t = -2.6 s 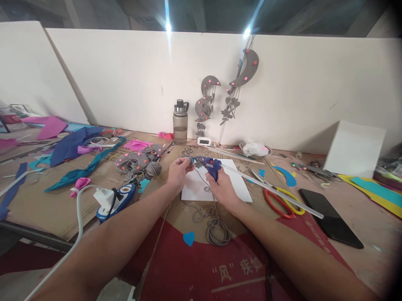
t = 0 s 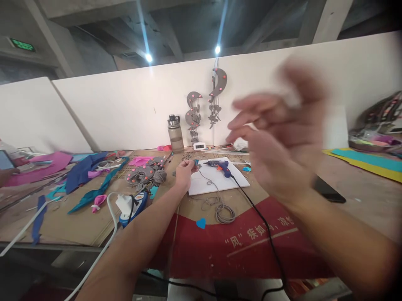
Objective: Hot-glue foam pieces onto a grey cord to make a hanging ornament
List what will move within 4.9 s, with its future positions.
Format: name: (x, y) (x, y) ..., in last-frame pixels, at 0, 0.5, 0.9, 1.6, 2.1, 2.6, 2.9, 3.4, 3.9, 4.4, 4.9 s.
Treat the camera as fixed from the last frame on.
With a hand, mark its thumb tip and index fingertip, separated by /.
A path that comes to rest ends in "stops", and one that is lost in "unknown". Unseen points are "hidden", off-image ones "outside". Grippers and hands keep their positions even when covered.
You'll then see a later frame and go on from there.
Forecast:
left hand: (196, 161)/(193, 164) (195, 159)/(195, 160) (198, 159)/(196, 160) (200, 161)/(199, 163) (203, 161)/(201, 164) (203, 164)/(204, 164) (200, 164)/(200, 164) (201, 163)/(202, 165) (203, 165)/(204, 165) (190, 157)/(191, 159) (199, 160)/(198, 163)
right hand: (244, 132)/(245, 101) (197, 163)/(203, 158) (203, 159)/(204, 159) (204, 160)/(207, 162) (206, 160)/(205, 161) (205, 163)/(205, 165) (204, 163)/(204, 161) (205, 162)/(204, 162) (206, 164)/(205, 165) (199, 177)/(197, 181) (223, 161)/(226, 164)

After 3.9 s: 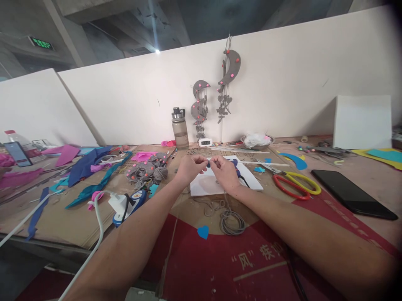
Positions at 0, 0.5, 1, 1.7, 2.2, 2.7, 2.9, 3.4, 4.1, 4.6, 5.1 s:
blue hot glue gun: (236, 165) (236, 165) (228, 164) (233, 145) (224, 159) (223, 161) (223, 162) (223, 161) (225, 161) (232, 159) (238, 161)
small blue foam piece: (208, 164) (195, 154) (203, 160) (206, 162) (201, 158) (203, 160) (204, 160) (204, 160) (204, 160) (202, 158) (208, 156)
left hand: (208, 163)/(209, 163) (194, 154)/(195, 155) (204, 157)/(202, 160) (206, 160)/(205, 162) (201, 157)/(199, 160) (202, 158)/(201, 161) (204, 158)/(201, 161) (204, 159)/(202, 162) (204, 159)/(201, 162) (203, 157)/(201, 159) (204, 157)/(205, 158)
right hand: (211, 162)/(210, 163) (202, 177)/(200, 182) (232, 159)/(235, 162) (231, 156)/(230, 149) (219, 167)/(218, 166) (220, 169)/(219, 166) (220, 170)/(219, 166) (220, 170)/(219, 166) (220, 169)/(221, 164) (228, 162)/(237, 169) (212, 161)/(216, 159)

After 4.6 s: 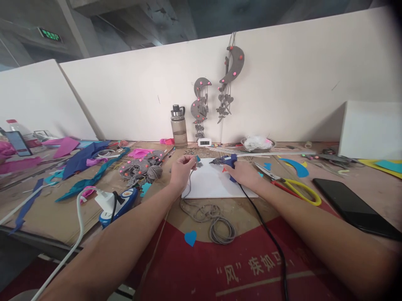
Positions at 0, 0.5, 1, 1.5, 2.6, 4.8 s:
small blue foam piece: (197, 159) (202, 158) (202, 159) (204, 162) (206, 165) (198, 164)
left hand: (197, 158)/(196, 160) (198, 159)/(199, 159) (199, 158)/(199, 160) (202, 160)/(202, 162) (203, 167)/(207, 167) (197, 162)/(195, 164)
right hand: (225, 165)/(233, 172) (206, 163)/(211, 161) (207, 159)/(208, 161) (208, 160)/(209, 161) (209, 165)/(207, 164) (224, 172)/(232, 173)

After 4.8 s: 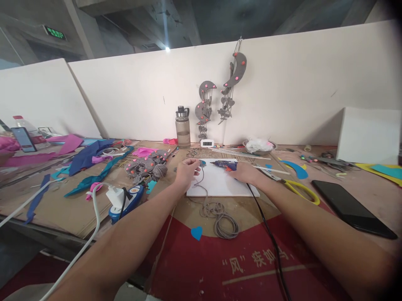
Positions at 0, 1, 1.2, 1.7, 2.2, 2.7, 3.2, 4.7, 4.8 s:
blue hot glue gun: (227, 166) (216, 157) (216, 157) (216, 158) (217, 158) (217, 158) (229, 161) (238, 168) (238, 168)
small blue foam piece: (203, 164) (193, 154) (194, 154) (194, 155) (194, 155) (194, 155) (195, 154) (207, 159) (208, 159)
left hand: (202, 162)/(200, 163) (194, 155)/(190, 157) (195, 155)/(192, 158) (195, 156)/(192, 158) (195, 156)/(191, 158) (194, 155)/(191, 158) (195, 154)/(192, 156) (204, 159)/(204, 160) (205, 159)/(204, 161)
right hand: (227, 172)/(234, 174) (213, 167)/(212, 162) (213, 167)/(213, 163) (213, 168)/(213, 163) (214, 168)/(214, 164) (214, 168)/(214, 164) (227, 166)/(232, 171) (211, 158)/(213, 161) (211, 158)/(214, 161)

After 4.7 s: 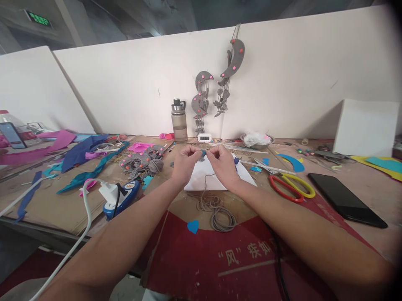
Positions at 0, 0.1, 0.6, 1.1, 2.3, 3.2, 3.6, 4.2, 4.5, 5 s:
blue hot glue gun: (236, 161) (236, 161) (236, 161) (236, 161) (236, 161) (227, 160) (225, 146) (213, 151) stops
small blue foam piece: (203, 153) (204, 153) (207, 154) (205, 158) (190, 148) (198, 159) (198, 159) (186, 149) (188, 149) (191, 151)
left hand: (201, 153)/(200, 155) (201, 154)/(200, 155) (205, 154)/(205, 155) (204, 155)/(205, 158) (189, 147)/(189, 149) (199, 155)/(197, 158) (197, 156)/(196, 158) (187, 148)/(185, 152) (189, 148)/(186, 152) (191, 150)/(188, 154)
right hand: (208, 152)/(210, 155) (208, 152)/(210, 155) (211, 153)/(212, 157) (209, 156)/(209, 159) (196, 164)/(193, 168) (227, 167)/(236, 169) (225, 157)/(226, 156) (208, 163)/(208, 154) stops

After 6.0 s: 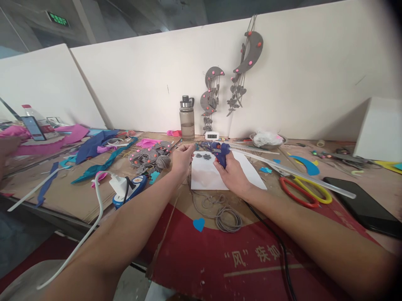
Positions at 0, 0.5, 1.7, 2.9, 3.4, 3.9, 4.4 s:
blue hot glue gun: (220, 150) (220, 151) (229, 158) (244, 158) (244, 158) hidden hidden
small blue foam piece: (197, 147) (197, 148) (202, 149) (213, 154) (214, 152) (215, 153) (216, 156)
left hand: (197, 146)/(194, 150) (198, 147)/(195, 150) (200, 150)/(200, 152) (209, 153)/(211, 153) (211, 152)/(211, 153) (212, 153)/(213, 156) (215, 155)/(214, 157)
right hand: (216, 161)/(217, 154) (216, 162)/(217, 156) (227, 159)/(237, 164) (220, 146)/(219, 152) (217, 154)/(218, 155) (219, 153)/(222, 158) (219, 154)/(217, 156)

